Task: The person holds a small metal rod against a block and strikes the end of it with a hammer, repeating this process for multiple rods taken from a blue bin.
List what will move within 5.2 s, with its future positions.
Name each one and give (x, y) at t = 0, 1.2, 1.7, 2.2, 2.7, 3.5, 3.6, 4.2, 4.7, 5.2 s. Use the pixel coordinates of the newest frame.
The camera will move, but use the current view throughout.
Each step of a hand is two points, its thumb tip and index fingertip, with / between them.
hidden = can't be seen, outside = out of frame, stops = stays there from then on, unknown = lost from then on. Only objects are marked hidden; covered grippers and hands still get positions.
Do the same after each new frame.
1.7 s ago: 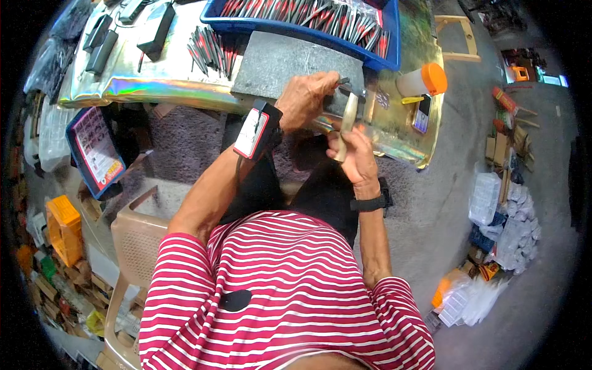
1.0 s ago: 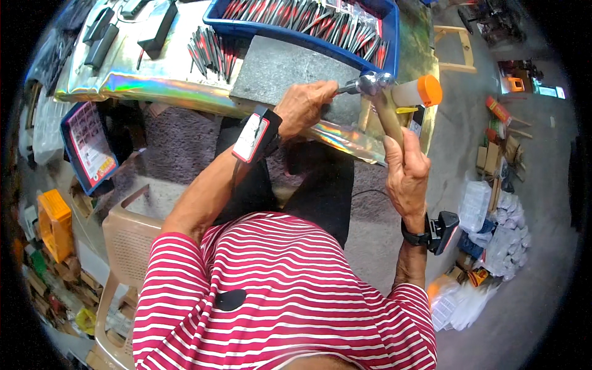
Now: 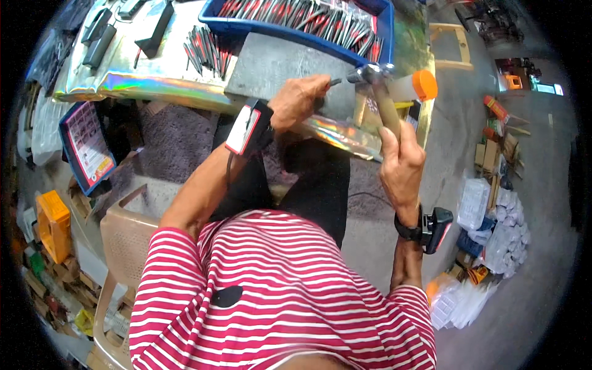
wooden-handled ball-peen hammer: (384, 100) (343, 120) stops
red and grey metal rod: (332, 83) (316, 12) hidden hidden hidden hidden hidden hidden hidden hidden
red and grey metal rod: hidden hidden hidden hidden hidden (188, 58) (182, 50) (291, 101) (305, 112) (303, 116)
left hand: (318, 93)/(322, 87) (318, 21)/(308, 10) (311, 16)/(305, 5) (199, 70)/(196, 64) (196, 62)/(187, 58) (191, 57)/(187, 52) (188, 56)/(187, 52) (295, 102)/(303, 99) (309, 115)/(319, 115) (309, 112)/(315, 114)
right hand: (383, 131)/(391, 130) (372, 127)/(365, 130) (369, 112)/(368, 109) (371, 109)/(372, 109) (369, 107)/(373, 111) (370, 110)/(373, 110) (372, 108)/(372, 107) (347, 120)/(344, 120) (340, 127)/(338, 128) (336, 128)/(335, 128)

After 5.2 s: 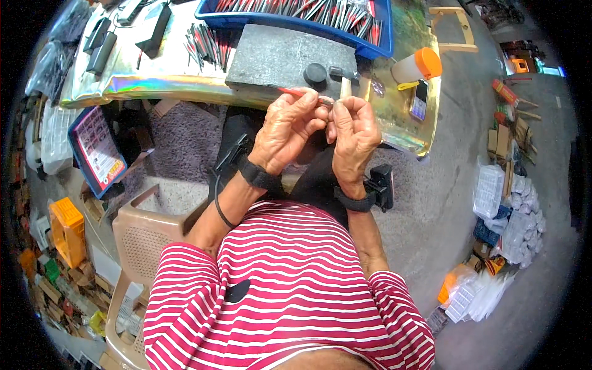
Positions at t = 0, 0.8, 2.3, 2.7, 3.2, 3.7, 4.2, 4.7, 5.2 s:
wooden-handled ball-peen hammer: (346, 91) (346, 91) (346, 91) (344, 102) (373, 86) (376, 77) (374, 85) (348, 100) (343, 102)
red and grey metal rod: (303, 95) (304, 62) (311, 54) (318, 61) (333, 66) (335, 64) (334, 68) (325, 50) (343, 0)
left hand: (309, 90)/(316, 92) (315, 69)/(312, 65) (319, 66)/(315, 63) (321, 69)/(317, 63) (322, 77)/(326, 69) (324, 76)/(329, 68) (322, 78)/(327, 70) (320, 67)/(323, 59) (349, 18)/(336, 14)
right hand: (338, 104)/(337, 105) (325, 95)/(318, 83) (355, 120)/(346, 127) (346, 116)/(335, 120) (373, 108)/(364, 113) (389, 110)/(393, 108) (384, 112)/(390, 108) (351, 108)/(338, 118) (348, 115)/(344, 122)

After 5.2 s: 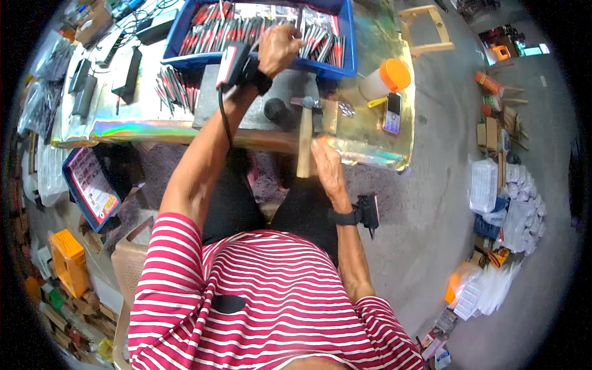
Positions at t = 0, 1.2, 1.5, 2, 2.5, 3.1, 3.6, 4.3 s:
red and grey metal rod: hidden hidden hidden hidden hidden (152, 112) (209, 131) (255, 137)
left hand: (306, 41)/(294, 38) (202, 92)/(202, 82) (167, 127)/(166, 122) (165, 94)/(160, 93) (171, 103)/(164, 95) (160, 114)/(156, 110) (206, 132)/(210, 125) (254, 136)/(261, 131)
right hand: (314, 143)/(313, 149) (350, 114)/(352, 111) (351, 111)/(356, 111) (355, 111)/(360, 117) (355, 112)/(362, 117) (357, 107)/(355, 111) (355, 113)/(353, 109) (291, 155)/(284, 138)

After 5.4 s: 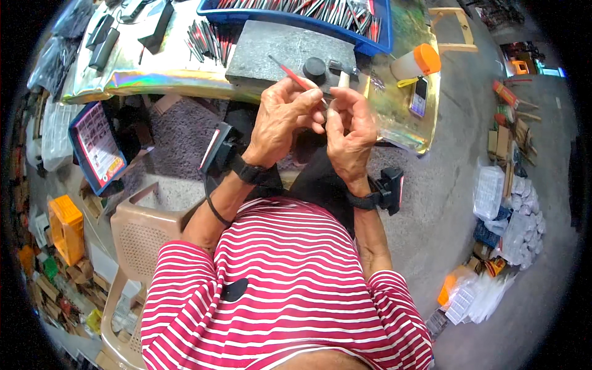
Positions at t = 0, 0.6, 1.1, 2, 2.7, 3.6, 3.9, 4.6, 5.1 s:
wooden-handled ball-peen hammer: (344, 81) (344, 81) (344, 81) (344, 81) (344, 81) (342, 95) (341, 96) (378, 72) (479, 79)
red and grey metal rod: (298, 80) (302, 51) (307, 47) (307, 48) (309, 48) (317, 51) (330, 58) (333, 60) (335, 61)
left hand: (317, 90)/(319, 91) (314, 63)/(312, 59) (315, 57)/(314, 56) (316, 60)/(314, 58) (318, 60)/(314, 56) (318, 61)/(318, 57) (322, 66)/(322, 61) (324, 69)/(326, 64) (321, 72)/(328, 62)
right hand: (334, 108)/(337, 91) (325, 89)/(329, 78) (357, 112)/(358, 104) (355, 117)/(355, 109) (350, 114)/(347, 112) (340, 107)/(338, 114) (339, 107)/(331, 106) (386, 100)/(384, 96) (430, 106)/(433, 96)

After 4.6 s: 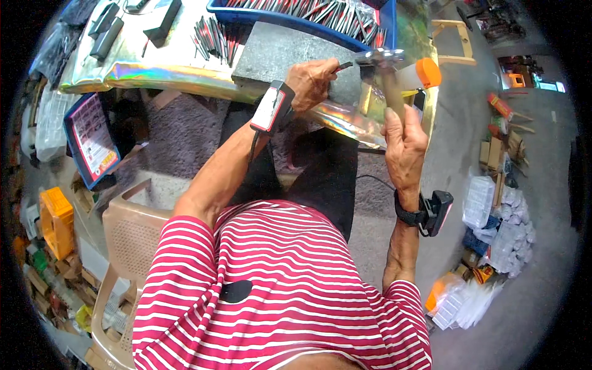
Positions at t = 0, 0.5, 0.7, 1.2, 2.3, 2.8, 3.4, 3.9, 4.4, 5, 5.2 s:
wooden-handled ball-peen hammer: (391, 89) (484, 106) (384, 89) (374, 97) (351, 108) (327, 88) (316, 80) (359, 95) (349, 105) stops
red and grey metal rod: (339, 68) (341, 70) (339, 66) (338, 66) (309, 108) (294, 103) (293, 104) (292, 101) (290, 96) (294, 47) (327, 20)
left hand: (330, 77)/(332, 72) (326, 80)/(334, 71) (326, 81)/(333, 74) (330, 76)/(333, 69) (316, 118)/(323, 113) (300, 113)/(306, 110) (300, 112)/(303, 111) (301, 106)/(304, 106) (300, 95)/(302, 102) (316, 57)/(308, 59) (339, 40)/(332, 39)
right hand: (391, 112)/(388, 109) (433, 122)/(436, 112) (390, 113)/(396, 110) (380, 119)/(387, 117) (353, 111)/(342, 120) (331, 107)/(337, 108) (320, 100)/(327, 101) (360, 104)/(351, 114) (352, 110)/(340, 116) (354, 114)/(343, 125) (357, 120)/(355, 122)

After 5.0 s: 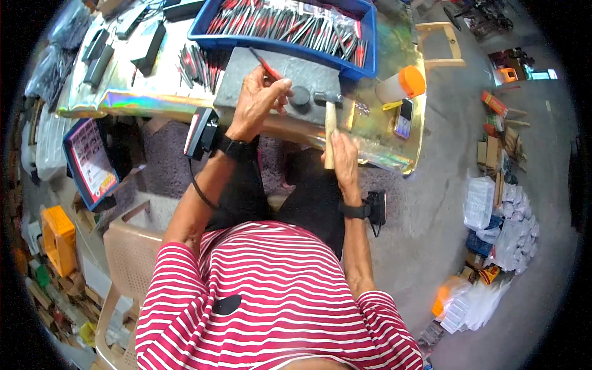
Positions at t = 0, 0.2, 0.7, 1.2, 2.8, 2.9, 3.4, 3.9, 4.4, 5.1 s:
red and grey metal rod: (269, 70) (302, 38) (341, 24) (351, 34) hidden hidden hidden hidden hidden hidden
left hand: (291, 79)/(285, 81) (315, 58)/(309, 57) (347, 43)/(334, 44) (345, 47)/(341, 45) (203, 98)/(202, 91) (200, 101)/(199, 95) (176, 90)/(176, 83) (191, 74)/(181, 68) (182, 72)/(172, 67) (246, 102)/(251, 96)
right hand: (336, 132)/(327, 143) (340, 137)/(340, 139) (336, 153)/(339, 150) (333, 154)/(333, 152) (365, 122)/(366, 118) (366, 122)/(367, 119) (370, 122)/(375, 117) (371, 117)/(374, 124) (371, 122)/(371, 120) (317, 116)/(313, 115)

